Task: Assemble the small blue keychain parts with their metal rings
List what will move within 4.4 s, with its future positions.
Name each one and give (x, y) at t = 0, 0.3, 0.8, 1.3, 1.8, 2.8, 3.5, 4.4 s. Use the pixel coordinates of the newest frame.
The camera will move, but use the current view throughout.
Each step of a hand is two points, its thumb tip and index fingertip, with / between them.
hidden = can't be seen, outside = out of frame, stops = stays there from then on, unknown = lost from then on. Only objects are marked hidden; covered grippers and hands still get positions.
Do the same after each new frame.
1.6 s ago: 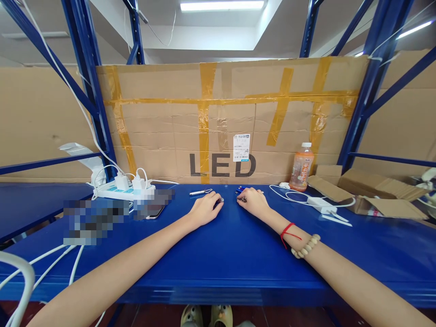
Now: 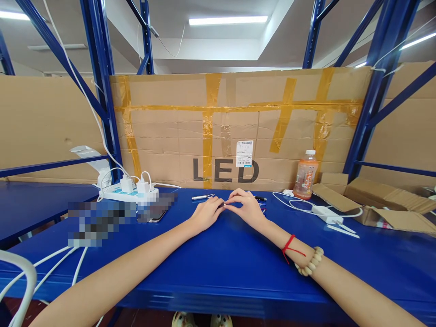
right hand: (225, 206)/(225, 205) (225, 206)/(225, 207) (225, 208)/(225, 206) (239, 206)/(242, 207) (240, 207)/(238, 208) (233, 195)/(233, 196) (227, 203)/(225, 204) (233, 208)/(233, 195)

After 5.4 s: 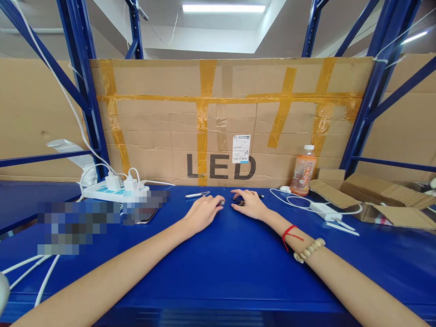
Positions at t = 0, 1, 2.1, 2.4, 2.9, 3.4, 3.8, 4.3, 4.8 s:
left hand: (222, 206)/(224, 203) (221, 204)/(219, 204) (219, 207)/(216, 209) stops
right hand: (233, 205)/(230, 193) (223, 197)/(222, 192) (245, 195)/(242, 195) (241, 197)/(246, 203) (269, 190)/(262, 189) (254, 196)/(253, 194) (247, 199)/(248, 201) stops

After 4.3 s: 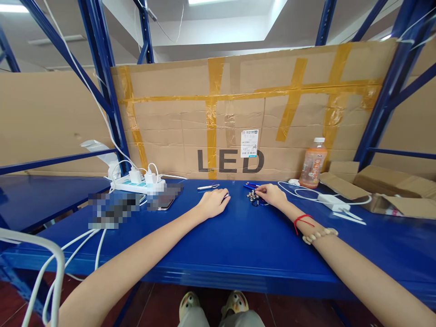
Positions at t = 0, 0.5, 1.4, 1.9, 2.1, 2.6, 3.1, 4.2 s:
right hand: (256, 192)/(255, 192) (255, 192)/(255, 192) (255, 192)/(251, 192) (254, 192)/(253, 192) (254, 192)/(254, 192) (254, 192)/(254, 191) (255, 189)/(250, 184) (252, 187)/(249, 185)

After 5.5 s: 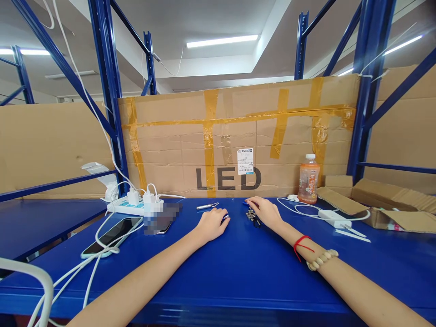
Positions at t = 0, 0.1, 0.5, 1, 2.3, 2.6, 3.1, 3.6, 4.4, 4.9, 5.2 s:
right hand: (249, 201)/(246, 204) (248, 202)/(244, 203) (237, 205)/(236, 207) (230, 209)/(230, 210) (232, 214)/(234, 214) (232, 217)/(237, 217) (231, 217)/(237, 217) (231, 216)/(236, 220) (232, 212)/(233, 216) (232, 213)/(231, 214) (233, 216)/(232, 217)

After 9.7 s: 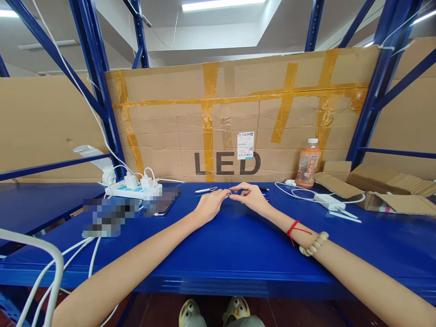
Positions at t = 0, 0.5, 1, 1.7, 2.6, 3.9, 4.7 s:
right hand: (230, 196)/(229, 191) (230, 196)/(230, 193) (231, 193)/(229, 191) (229, 199)/(233, 199) (228, 199)/(236, 199) (229, 195)/(236, 199) (230, 202)/(233, 203)

